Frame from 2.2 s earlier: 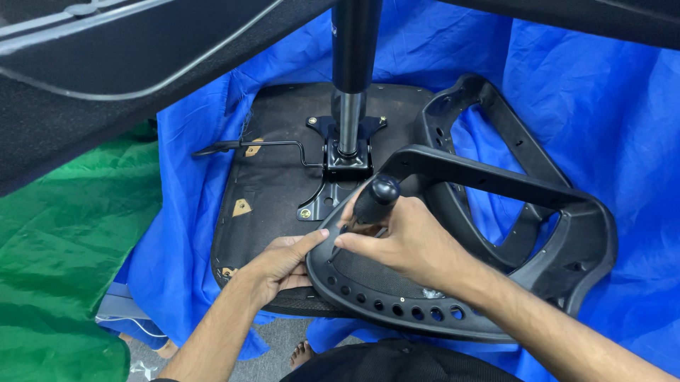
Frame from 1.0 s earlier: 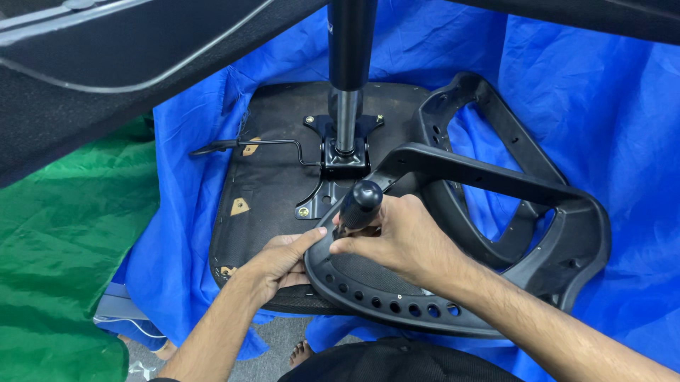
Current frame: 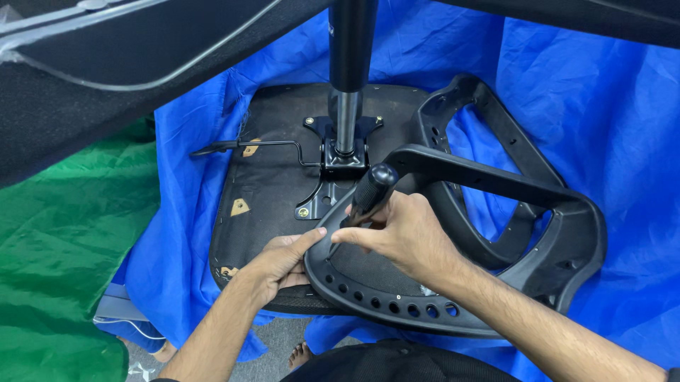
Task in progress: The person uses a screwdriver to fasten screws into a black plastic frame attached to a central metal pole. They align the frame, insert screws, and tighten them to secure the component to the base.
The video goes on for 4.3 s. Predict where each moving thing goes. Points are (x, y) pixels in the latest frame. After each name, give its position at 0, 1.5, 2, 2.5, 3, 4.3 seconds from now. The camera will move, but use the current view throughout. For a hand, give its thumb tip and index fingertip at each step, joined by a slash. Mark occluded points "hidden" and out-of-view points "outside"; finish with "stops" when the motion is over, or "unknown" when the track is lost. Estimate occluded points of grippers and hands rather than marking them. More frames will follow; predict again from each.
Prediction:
black plastic armrest frame: (489, 179) (487, 184) (465, 139) (443, 130) (451, 134) (455, 140)
black-handled screwdriver: (369, 195) (388, 254) (371, 255) stops
small screw: hidden hidden (321, 242) (317, 243) (331, 213) (327, 212)
left hand: (321, 230)/(327, 247) (349, 212)/(342, 236) (307, 187)/(308, 208) (303, 200)/(307, 222) (316, 211)/(320, 232) (322, 213)/(326, 232)
right hand: (338, 238)/(351, 226) (394, 260)/(393, 240) (365, 232)/(364, 222) (320, 244)/(324, 241) (337, 211)/(340, 217) (330, 210)/(337, 211)

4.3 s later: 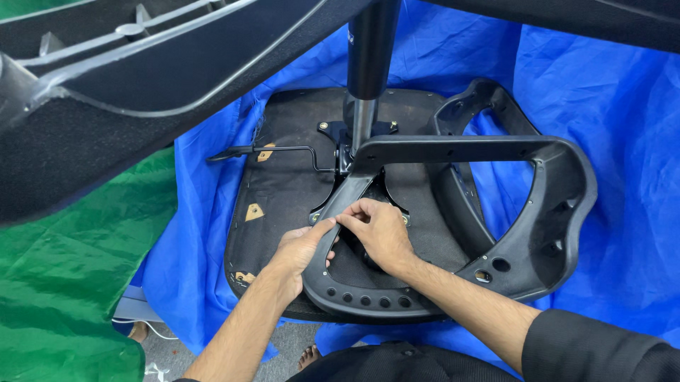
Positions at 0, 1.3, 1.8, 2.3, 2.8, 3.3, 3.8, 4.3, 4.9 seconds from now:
black plastic armrest frame: (465, 149) (466, 150) (466, 156) (475, 174) (490, 177) (487, 177) stops
black-handled screwdriver: (376, 262) (376, 262) (376, 262) (391, 261) (412, 170) (415, 181) (422, 183) (420, 184) (429, 180)
small screw: (337, 219) (337, 223) (341, 223) (343, 229) (343, 232) (343, 230) (341, 232) (341, 232) hidden
left hand: (332, 220)/(335, 239) (332, 219)/(336, 238) (333, 224)/(334, 235) (334, 229)/(338, 239) (336, 234)/(345, 245) (336, 230)/(342, 241) (334, 231)/(339, 242) (335, 231)/(339, 242) (340, 232)/(341, 244)
right hand: (340, 217)/(346, 218) (341, 221)/(340, 228) (349, 220)/(352, 230) (389, 277)/(384, 248) (398, 181)/(409, 157) (388, 196)/(398, 164) (387, 195)/(397, 165) (386, 196)/(395, 164) (398, 189)/(410, 170)

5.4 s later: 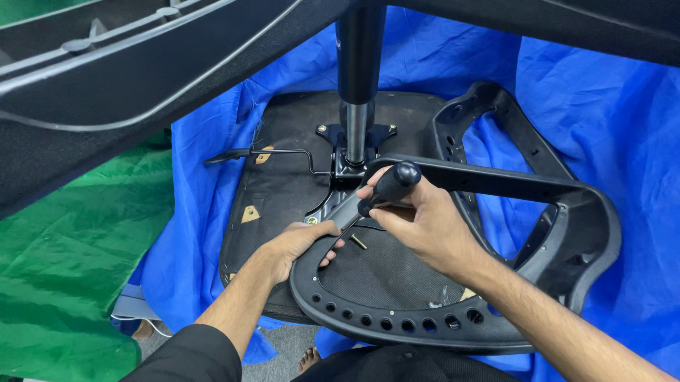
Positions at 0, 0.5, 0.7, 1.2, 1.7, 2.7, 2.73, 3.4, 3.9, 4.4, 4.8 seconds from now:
black plastic armrest frame: (489, 181) (488, 181) (492, 183) (491, 189) stops
left hand: (339, 232)/(340, 244) (340, 232)/(340, 244) (340, 232)/(341, 244) (341, 232)/(342, 240) (342, 231)/(342, 239) (342, 216)/(342, 238) stops
right hand: (376, 214)/(371, 189) (360, 213)/(367, 197) (359, 220)/(359, 204) (359, 209)/(364, 195) (367, 206)/(363, 199) (377, 219)/(369, 205) (377, 219)/(369, 205) (362, 210)/(371, 205) (361, 222)/(377, 208) (358, 228)/(368, 210) (373, 219)/(365, 202)

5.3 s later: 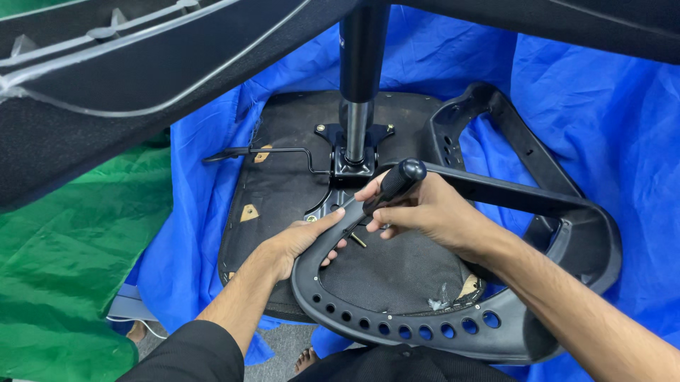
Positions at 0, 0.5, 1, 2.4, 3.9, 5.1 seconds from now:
black plastic armrest frame: (492, 191) (494, 192) (496, 191) (492, 194) (488, 192) (485, 204)
black-handled screwdriver: (393, 187) (393, 181) (405, 184) (389, 196) (383, 197) (368, 269)
left hand: (343, 211)/(342, 239) (342, 212)/(341, 239) (342, 212)/(341, 239) (339, 212)/(339, 239) (340, 211)/(340, 238) (338, 196)/(336, 218)
right hand: (375, 213)/(366, 199) (368, 212)/(364, 191) (369, 214)/(377, 202) (367, 224)/(364, 206) (358, 225)/(363, 207) (327, 260)/(332, 251)

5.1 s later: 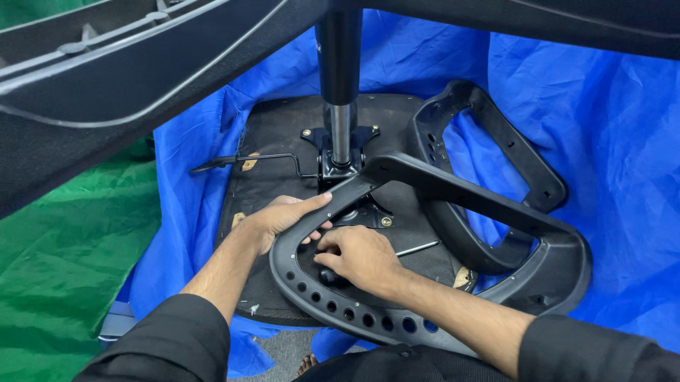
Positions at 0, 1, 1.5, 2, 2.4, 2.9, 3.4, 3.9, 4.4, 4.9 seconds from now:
black plastic armrest frame: (473, 198) (478, 204) (476, 205) (475, 206) (475, 204) (473, 206) (475, 212) (478, 212) (477, 211) (474, 221)
black-handled screwdriver: (367, 265) (367, 265) (367, 265) (367, 265) (367, 265) (367, 265) (354, 271) (357, 270) (357, 254) (454, 145)
small screw: (330, 214) (328, 219) (331, 222) (331, 224) stops
left hand: (328, 197)/(328, 219) (340, 206)/(338, 208) (366, 197)/(356, 206) (365, 198)/(359, 205) (372, 193)/(366, 201) (374, 197)/(365, 202) (372, 202)/(369, 198) (374, 202)/(370, 198) (370, 202)/(369, 198) (367, 201)/(366, 198)
right hand: (320, 261)/(324, 251) (377, 195)/(378, 196) (375, 193)/(379, 198) (375, 194)/(372, 199) (377, 195)/(374, 200) (365, 246)/(365, 238) (381, 285)/(369, 262) (394, 281)/(382, 253) (375, 275)/(370, 261) (423, 175)/(427, 164)

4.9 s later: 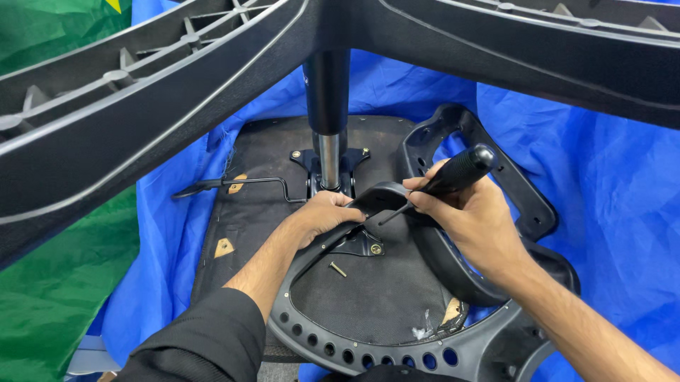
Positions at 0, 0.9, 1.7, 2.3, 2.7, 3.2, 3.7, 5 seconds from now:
black-handled screwdriver: (448, 178) (430, 176) (419, 168) (421, 170) (430, 165) (421, 164) (421, 170) (408, 170)
right hand: (416, 198)/(421, 186) (402, 189)/(407, 178) (401, 190)/(397, 170) (396, 194)/(393, 181) (406, 189)/(396, 174) (401, 189)/(393, 174) (402, 193)/(393, 180) (388, 195)/(397, 185)

